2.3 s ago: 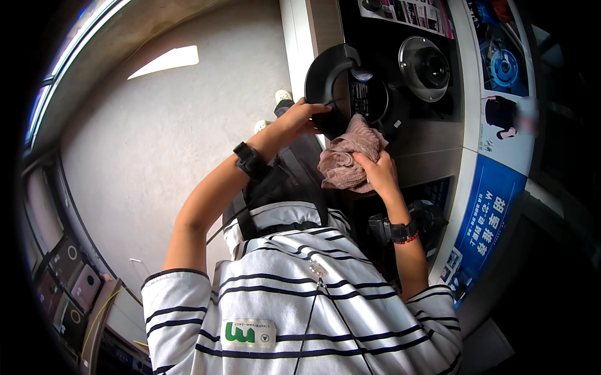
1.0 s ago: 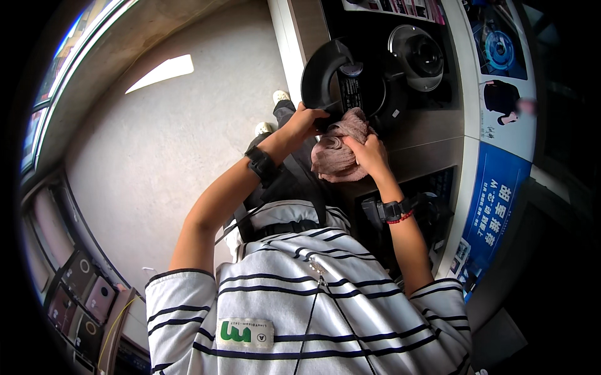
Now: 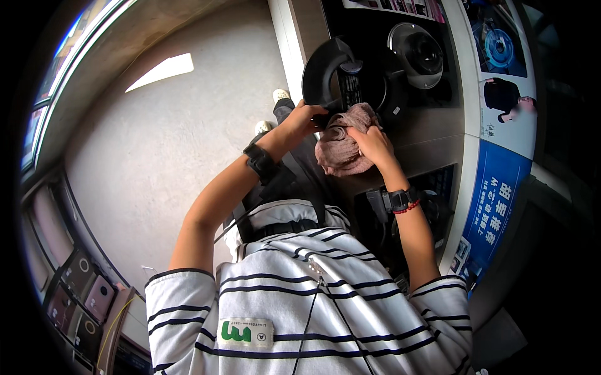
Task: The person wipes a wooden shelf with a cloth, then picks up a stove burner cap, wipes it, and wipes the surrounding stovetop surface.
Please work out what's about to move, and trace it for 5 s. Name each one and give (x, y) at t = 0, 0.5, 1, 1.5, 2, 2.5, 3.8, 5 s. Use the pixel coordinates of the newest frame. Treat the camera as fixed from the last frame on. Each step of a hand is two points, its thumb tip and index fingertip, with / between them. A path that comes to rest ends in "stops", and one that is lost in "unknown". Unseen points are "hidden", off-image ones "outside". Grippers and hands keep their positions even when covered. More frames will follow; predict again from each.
pink cloth: (345, 141) (358, 143) (334, 138) (318, 148) (370, 76) (333, 76) (344, 54) (368, 41)
black ring-shaped burner grate: (352, 88) (354, 88) (355, 87) (358, 89) (357, 89) (358, 93) (367, 88) (364, 86)
left hand: (324, 108)/(324, 102) (315, 99)/(319, 105) (313, 87)/(327, 101) (315, 91)/(322, 110) (329, 123)/(326, 100) (338, 122)/(338, 108) (340, 118)/(340, 105) (321, 91)/(319, 88)
right hand: (350, 129)/(364, 135) (357, 146)/(364, 114) (333, 144)/(335, 112) (320, 157)/(315, 127) (391, 95)/(361, 67) (341, 96)/(329, 102) (353, 67)/(345, 63) (390, 50)/(371, 35)

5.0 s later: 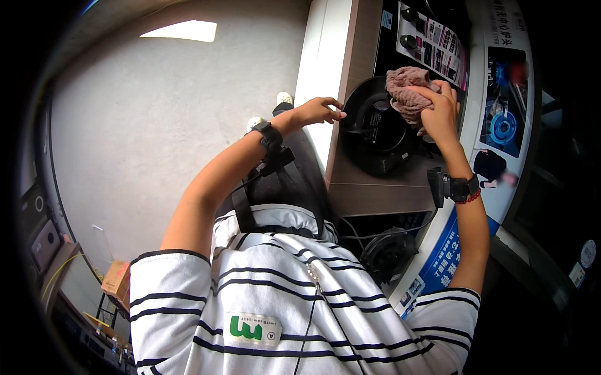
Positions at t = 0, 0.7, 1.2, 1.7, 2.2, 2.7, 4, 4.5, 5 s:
pink cloth: (408, 92) (378, 80) (371, 81) (361, 90) (433, 137) (361, 102) (372, 138) (383, 167) (382, 181)
black ring-shaped burner grate: (384, 125) (380, 129) (379, 130) (381, 126) (382, 125) (380, 129) (372, 155) (374, 152) (374, 148)
left hand: (347, 116)/(342, 111) (345, 110)/(348, 100) (344, 110)/(346, 100) (349, 115)/(352, 101) (344, 113)/(348, 98) (341, 113)/(349, 102) (351, 119)/(354, 109) (352, 119)/(357, 109) (361, 108)/(367, 99)
right hand: (422, 106)/(414, 88) (379, 100)/(388, 74) (357, 95)/(384, 68) (362, 108)/(377, 82) (439, 153)/(439, 135) (367, 106)/(374, 76) (380, 141)/(384, 141) (396, 170)/(400, 168) (392, 194)/(394, 164)

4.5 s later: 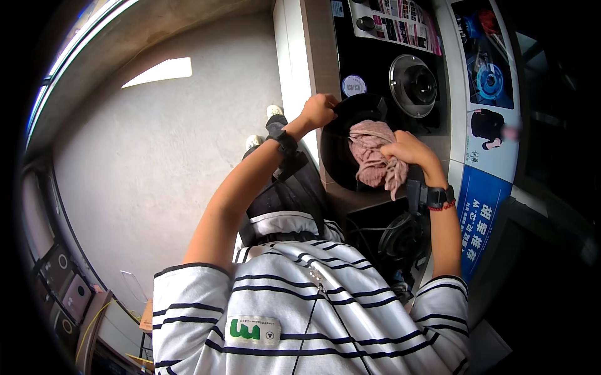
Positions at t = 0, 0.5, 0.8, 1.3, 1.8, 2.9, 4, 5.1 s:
pink cloth: (376, 155) (377, 169) (341, 148) (351, 154) (403, 157) (363, 114) (444, 85) (434, 84)
black ring-shaped burner grate: (365, 142) (364, 138) (357, 134) (356, 134) (362, 135) stops
left hand: (335, 116)/(338, 104) (340, 102)/(345, 92) (338, 93)/(344, 84) (338, 94)/(345, 83) (339, 97)/(344, 86) (336, 98)/(341, 89) (343, 111)/(334, 103) (345, 108)/(336, 107)
right hand: (388, 154)/(393, 151) (389, 179)/(385, 149) (348, 156)/(337, 130) (341, 166)/(335, 161) (411, 162)/(395, 155) (367, 117)/(375, 100) (446, 90)/(452, 77) (434, 84)/(443, 73)

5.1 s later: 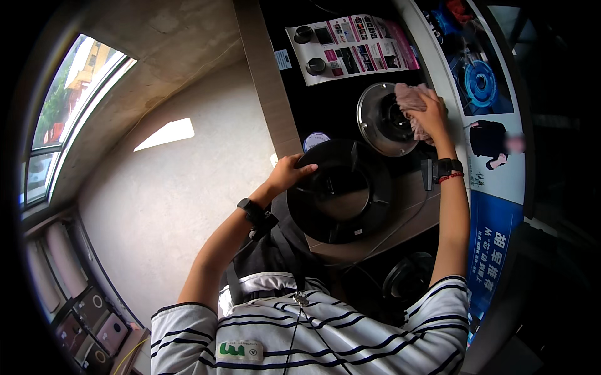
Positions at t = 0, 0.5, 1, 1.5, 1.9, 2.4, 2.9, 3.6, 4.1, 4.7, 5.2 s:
pink cloth: (412, 106) (416, 124) (394, 116) (434, 105) (403, 106) (408, 102) (416, 129) (424, 137) (403, 135) (423, 141) (401, 129)
right hand: (412, 107)/(420, 90) (418, 129)/(418, 109) (397, 125)/(390, 108) (442, 113)/(432, 96) (409, 118)/(394, 109) (413, 107)/(405, 94) (414, 123)/(414, 112) (426, 135)/(425, 115) (398, 144)/(403, 127) (425, 139)/(430, 119) (402, 147)/(395, 134)

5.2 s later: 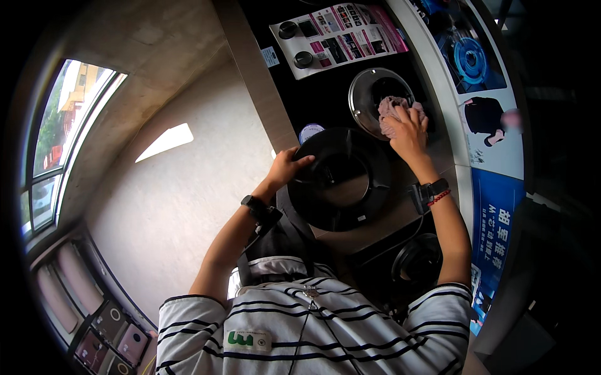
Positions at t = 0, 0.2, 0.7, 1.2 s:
pink cloth: (395, 113) (414, 122) (389, 108) (420, 117)
right hand: (398, 131)/(390, 119) (419, 125)/(413, 117) (392, 120)/(384, 104) (421, 120)/(417, 111)

